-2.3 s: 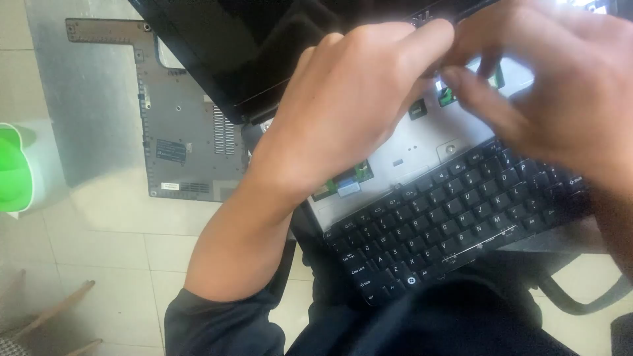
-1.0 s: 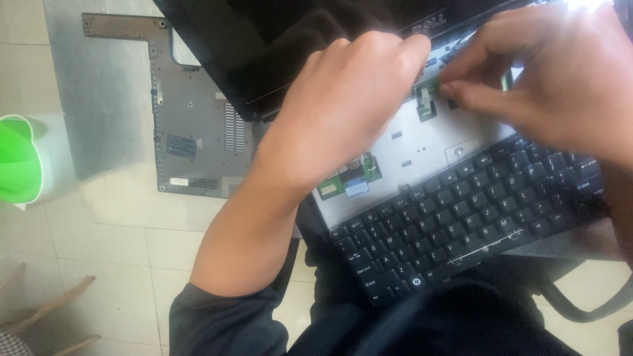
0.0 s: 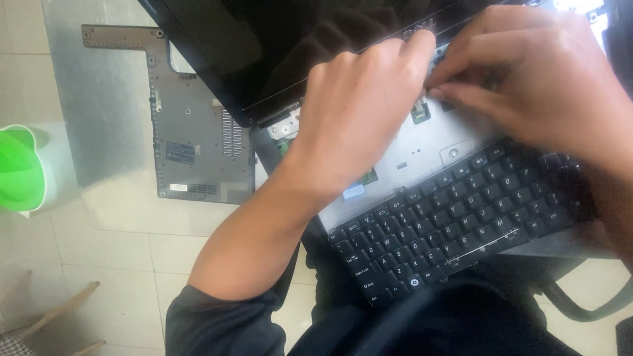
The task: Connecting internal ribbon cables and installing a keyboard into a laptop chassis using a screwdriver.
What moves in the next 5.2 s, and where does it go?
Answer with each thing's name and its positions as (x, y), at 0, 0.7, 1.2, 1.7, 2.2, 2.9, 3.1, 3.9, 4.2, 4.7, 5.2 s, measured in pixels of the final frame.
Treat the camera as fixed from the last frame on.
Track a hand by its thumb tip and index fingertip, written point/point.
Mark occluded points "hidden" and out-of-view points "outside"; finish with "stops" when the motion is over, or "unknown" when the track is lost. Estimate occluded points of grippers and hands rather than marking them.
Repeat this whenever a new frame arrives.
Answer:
left hand: (388, 77)/(404, 66) (389, 76)/(406, 63) (398, 76)/(414, 52) (402, 76)/(414, 49) (387, 67)/(411, 46) (413, 59)/(409, 48) (411, 59)/(406, 49) (417, 93)/(421, 69) (424, 93)/(430, 73) (433, 84)/(446, 56) (432, 80)/(434, 53)
right hand: (435, 97)/(437, 84) (448, 82)/(452, 74) (456, 78)/(456, 58) (451, 78)/(449, 59) (439, 99)/(446, 86) (424, 110)/(427, 85) (432, 107)/(422, 86) (435, 104)/(451, 105) (440, 130)/(462, 120) (444, 140)/(452, 117) (430, 118)/(445, 111)

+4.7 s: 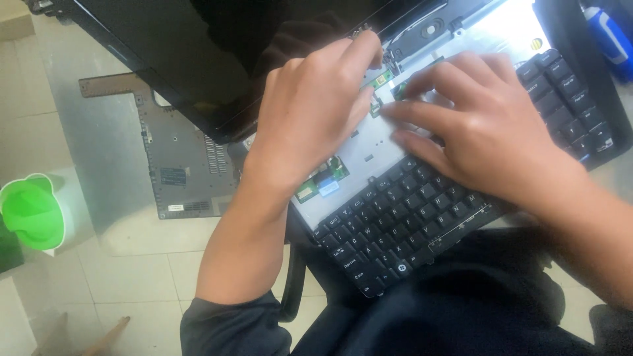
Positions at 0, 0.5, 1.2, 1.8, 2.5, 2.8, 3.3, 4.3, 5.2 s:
left hand: (369, 88)/(369, 63) (366, 85)/(358, 62) (361, 75)/(351, 61) (354, 70)/(348, 61) (363, 82)/(349, 65) (373, 91)/(357, 61) (366, 91)/(359, 56) (367, 84)/(359, 72) (375, 133)/(363, 106)
right hand: (390, 135)/(392, 114) (374, 117)/(387, 109) (370, 102)/(395, 104) (391, 109)/(394, 102) (385, 115)/(397, 108) (390, 127)/(399, 114) (384, 127)/(382, 107) (385, 125)/(392, 104) (379, 72)/(380, 68)

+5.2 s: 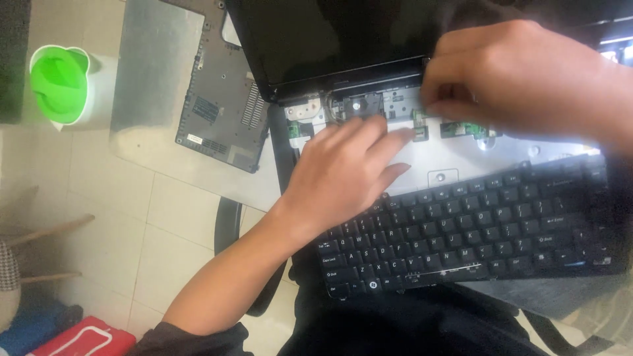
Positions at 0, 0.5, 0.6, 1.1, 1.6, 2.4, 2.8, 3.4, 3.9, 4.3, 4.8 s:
left hand: (407, 165)/(408, 136) (408, 159)/(416, 118) (406, 157)/(418, 119) (403, 152)/(428, 116) (406, 151)/(441, 115) (410, 162)/(441, 118) (410, 163)/(430, 122) (423, 149)/(435, 112) (403, 154)/(400, 126) (412, 162)/(413, 136) (410, 164)/(419, 136)
right hand: (436, 112)/(439, 109) (453, 104)/(459, 103) (448, 103)/(453, 99) (456, 98)/(475, 95) (462, 112)/(479, 108) (485, 116)/(458, 93) (473, 132)/(455, 111) (493, 159)/(495, 143) (477, 140)/(477, 122) (431, 124)/(429, 114) (423, 135)/(418, 120)

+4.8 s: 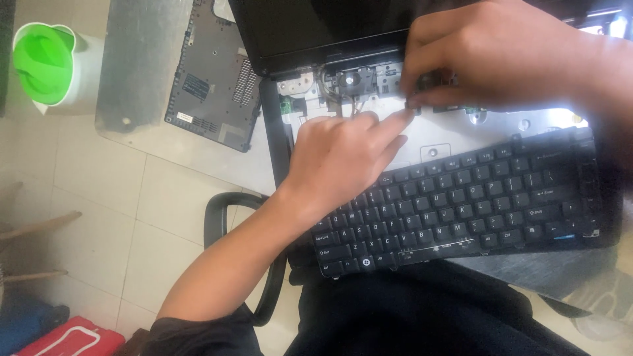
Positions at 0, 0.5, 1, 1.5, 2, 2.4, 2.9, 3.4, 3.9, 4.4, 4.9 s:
left hand: (401, 139)/(411, 110) (402, 142)/(395, 122) (401, 141)/(409, 100) (399, 139)/(414, 110) (396, 140)/(418, 97) (397, 140)/(411, 111) (398, 139)/(414, 107) (396, 139)/(414, 107) (394, 138)/(416, 105) (406, 145)/(414, 107) (405, 145)/(411, 108)
right hand: (415, 109)/(410, 94) (431, 112)/(406, 103) (418, 107)/(421, 93) (419, 99)/(424, 97) (413, 105)/(424, 102) (421, 101)/(413, 88) (415, 107)/(415, 94) (412, 112)/(412, 91) (413, 105)/(412, 91) stops

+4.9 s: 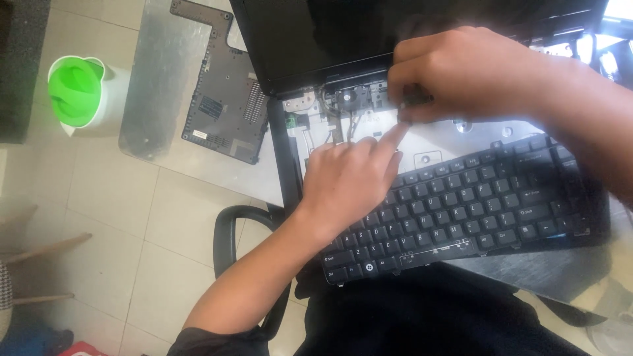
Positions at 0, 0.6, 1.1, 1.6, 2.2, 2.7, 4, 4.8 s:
right hand: (403, 120)/(403, 104) (405, 121)/(402, 102) (420, 119)/(404, 103) (411, 116)/(387, 94) (418, 123)/(404, 100) (405, 118)/(428, 83) (503, 246)/(513, 205) (426, 355)/(397, 318)

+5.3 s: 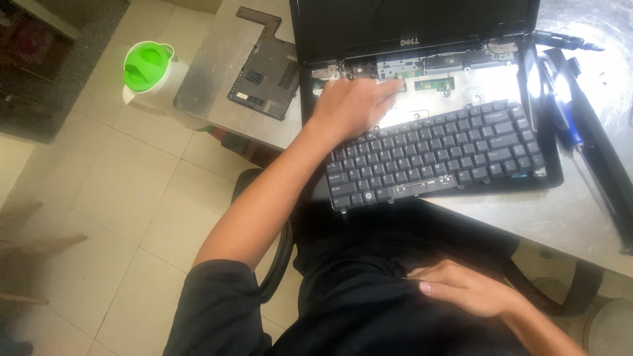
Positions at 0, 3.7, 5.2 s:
black laptop keyboard: (431, 154) (568, 80) (544, 74)
left hand: (393, 97)/(399, 87) (454, 85)/(470, 73) (431, 25)/(436, 10)

